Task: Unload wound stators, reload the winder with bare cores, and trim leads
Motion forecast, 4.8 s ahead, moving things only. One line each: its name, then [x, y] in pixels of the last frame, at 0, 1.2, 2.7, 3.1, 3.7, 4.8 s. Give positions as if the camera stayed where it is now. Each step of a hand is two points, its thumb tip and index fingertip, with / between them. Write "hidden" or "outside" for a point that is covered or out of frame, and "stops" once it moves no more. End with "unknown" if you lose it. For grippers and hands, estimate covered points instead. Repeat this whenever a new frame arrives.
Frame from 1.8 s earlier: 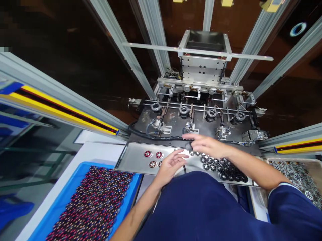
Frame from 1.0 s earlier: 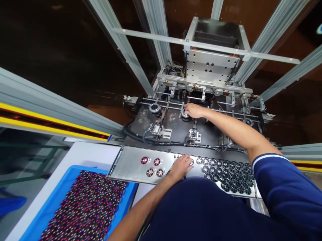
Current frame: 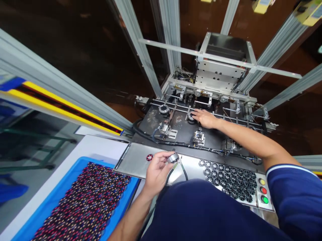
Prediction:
bare stator core: [174, 158] [225, 220] hidden [222, 123] stops
bare stator core: [210, 180] hidden [204, 181] [195, 175] [199, 200] [201, 197]
left hand: [172, 163]/[170, 156] [214, 221]/[221, 209] [206, 186]/[206, 180] [196, 180]/[194, 173] [203, 215]/[192, 197] [192, 204]/[193, 184]
right hand: [198, 120]/[190, 118] [227, 228]/[222, 236] unknown

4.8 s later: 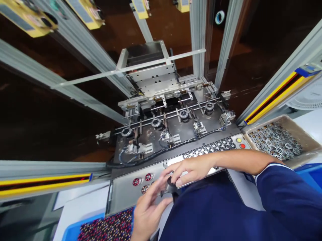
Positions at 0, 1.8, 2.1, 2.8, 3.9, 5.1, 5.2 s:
bare stator core: [171, 183] [210, 106] stops
left hand: [166, 194]/[160, 178] [131, 186]/[116, 188] [130, 185]/[119, 185] [131, 182]/[122, 184] [131, 184]/[119, 185] [134, 181]/[131, 181] [134, 181]/[131, 181]
right hand: [177, 185]/[174, 188] [218, 114]/[209, 108] [214, 110]/[208, 105] [245, 162]/[247, 152] [241, 152]/[241, 145] stops

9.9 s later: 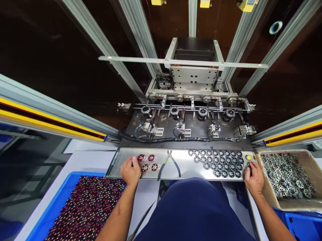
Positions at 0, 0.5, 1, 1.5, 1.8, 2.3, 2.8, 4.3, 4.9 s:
left hand: [136, 157]/[136, 159] [137, 157]/[136, 158] [137, 157]/[136, 157] [137, 157]/[137, 157] [137, 157]/[136, 157] [136, 157]/[137, 158] [133, 159]/[137, 158] [147, 119]/[147, 109] [146, 121]/[147, 110]
right hand: [248, 168]/[249, 163] [248, 168]/[249, 163] [248, 168]/[249, 162] [248, 171]/[248, 164] [248, 173]/[251, 164] [249, 172]/[250, 164] [228, 145]/[228, 138] [146, 105]/[149, 106] [161, 114]/[162, 114]

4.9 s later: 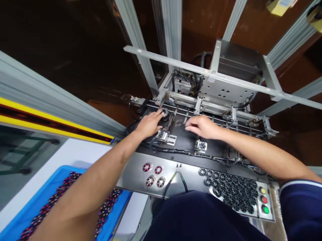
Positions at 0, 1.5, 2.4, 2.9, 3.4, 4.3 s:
left hand: [161, 126]/[164, 113] [194, 134]/[196, 123] [205, 135]/[200, 131] [220, 146]/[224, 132] [221, 147]/[226, 133] [248, 145]/[246, 137]
right hand: [185, 127]/[185, 127] [195, 117]/[197, 119] [232, 138]/[229, 133] [226, 130]/[228, 129] [228, 122]/[229, 123] [264, 142]/[265, 140]

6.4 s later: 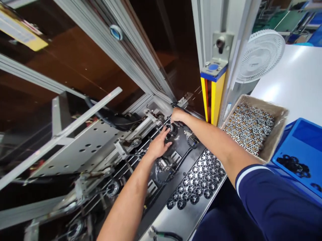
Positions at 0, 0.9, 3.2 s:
left hand: [171, 142]/[171, 128] [181, 144]/[180, 138] outside
right hand: [165, 115]/[168, 113] [229, 160]/[226, 156] [232, 162]/[234, 156]

